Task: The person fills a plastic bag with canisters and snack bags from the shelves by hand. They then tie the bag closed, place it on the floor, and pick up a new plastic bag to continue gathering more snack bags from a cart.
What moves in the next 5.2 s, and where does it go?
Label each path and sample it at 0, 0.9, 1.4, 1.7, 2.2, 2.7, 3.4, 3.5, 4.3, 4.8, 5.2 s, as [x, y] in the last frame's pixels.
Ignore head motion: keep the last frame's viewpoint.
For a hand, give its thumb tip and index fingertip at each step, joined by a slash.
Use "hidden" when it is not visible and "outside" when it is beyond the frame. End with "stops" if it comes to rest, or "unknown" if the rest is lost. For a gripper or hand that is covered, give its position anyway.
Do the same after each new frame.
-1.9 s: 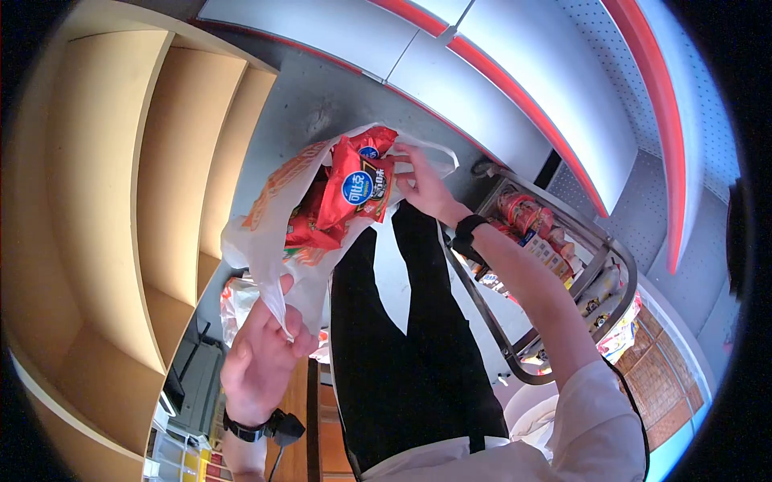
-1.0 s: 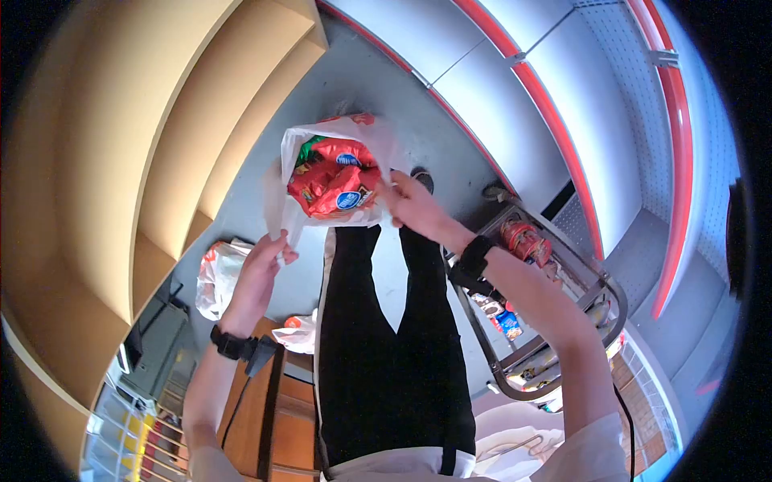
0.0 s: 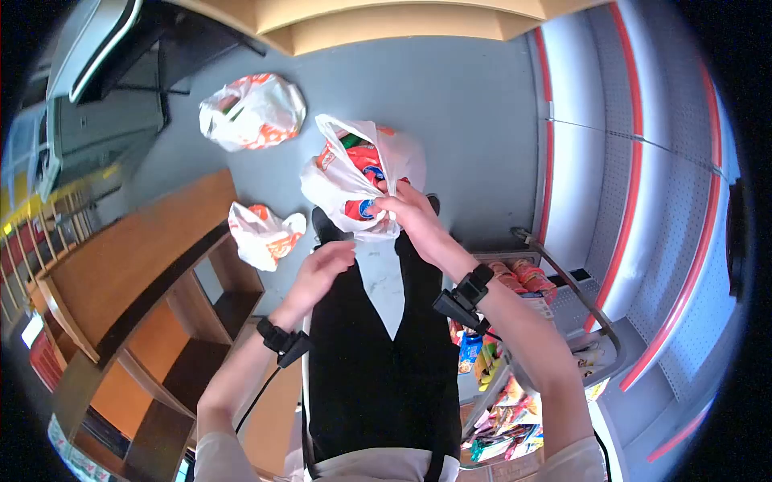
white plastic bag filled with red snack bags: [362, 175] [228, 192] [248, 192] [252, 193] [243, 191] [232, 201] [235, 180] [237, 180] [242, 194] stops
left hand: [347, 257]/[352, 245] [248, 285]/[256, 283] [248, 251]/[256, 252] [254, 252]/[260, 254] [250, 251]/[257, 252] [231, 248]/[243, 244] [229, 259]/[238, 255] [232, 264]/[242, 259] [260, 272]/[265, 269] [280, 267]/[277, 263] [275, 253]/[273, 250]
right hand: [379, 203]/[375, 188] [201, 211]/[207, 200] [239, 211]/[238, 204] [243, 214]/[243, 207] [222, 221]/[229, 223] [201, 233]/[204, 234] [200, 217]/[204, 216] [198, 219]/[203, 216] [258, 220]/[265, 213] [386, 242]/[392, 240] [348, 252]/[353, 250]

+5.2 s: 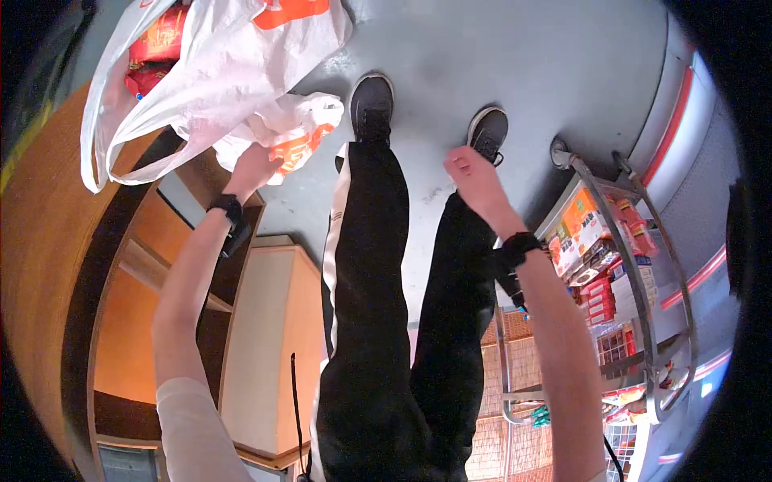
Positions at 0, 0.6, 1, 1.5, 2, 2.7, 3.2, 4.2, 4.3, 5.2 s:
empty white plastic bag with orange print: [283, 135] hidden hidden hidden hidden outside [431, 455] [495, 428] [502, 420] [487, 448]
left hand: [282, 161]/[276, 154] outside outside outside outside/[594, 441] [459, 467]/[461, 459] [444, 458]/[447, 452] [498, 422]/[498, 419] [508, 413]/[507, 409] [473, 445]/[471, 440]
right hand: [448, 163]/[453, 157] [525, 393]/[532, 281] outside/[638, 452] [643, 473]/[659, 460] outside [461, 479]/[453, 465] [403, 434]/[409, 431] [470, 421]/[478, 418] [482, 412]/[488, 409] [477, 435]/[477, 427]

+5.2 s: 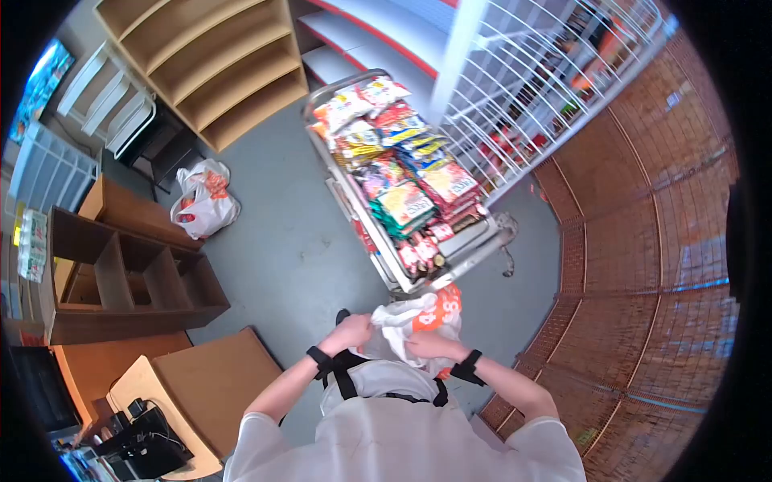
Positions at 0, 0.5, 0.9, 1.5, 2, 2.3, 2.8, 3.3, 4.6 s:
empty white plastic bag with orange print: [413, 325] [286, 271] [281, 202] [265, 168] [251, 153] [251, 152] [253, 158] [267, 162] [270, 155]
left hand: [371, 326]/[369, 328] [238, 279]/[244, 283] [235, 223]/[236, 229] [223, 182]/[224, 187] [218, 167]/[216, 172] [217, 163]/[219, 166] [215, 168]/[218, 170] [201, 181]/[206, 184] [192, 193]/[198, 192]
right hand: [405, 342]/[411, 345] [295, 248]/[299, 253] [310, 193]/[316, 195] [293, 168]/[300, 171] [278, 157]/[283, 163] [276, 156]/[281, 162] [283, 160]/[289, 165] stops

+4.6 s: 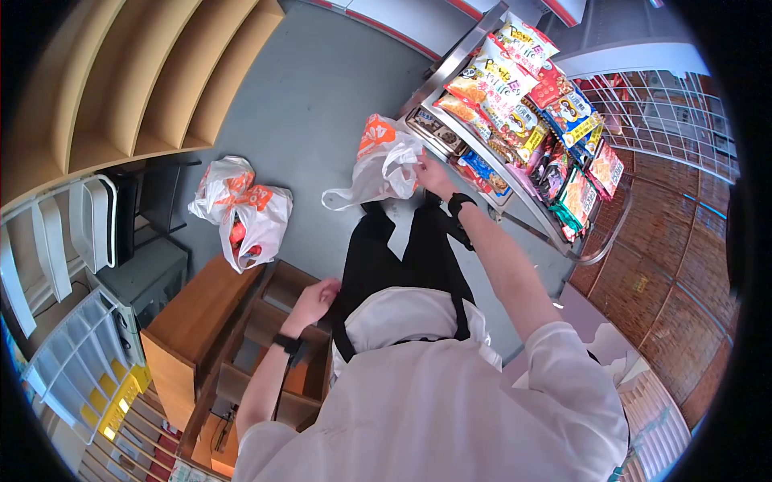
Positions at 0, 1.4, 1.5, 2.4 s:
left hand: [337, 295]/[339, 284] [373, 283]/[370, 283] [378, 282]/[375, 283] [408, 275]/[402, 276]
right hand: [412, 166]/[413, 161] [446, 224]/[450, 219] [449, 223]/[452, 219] [461, 227]/[464, 222]

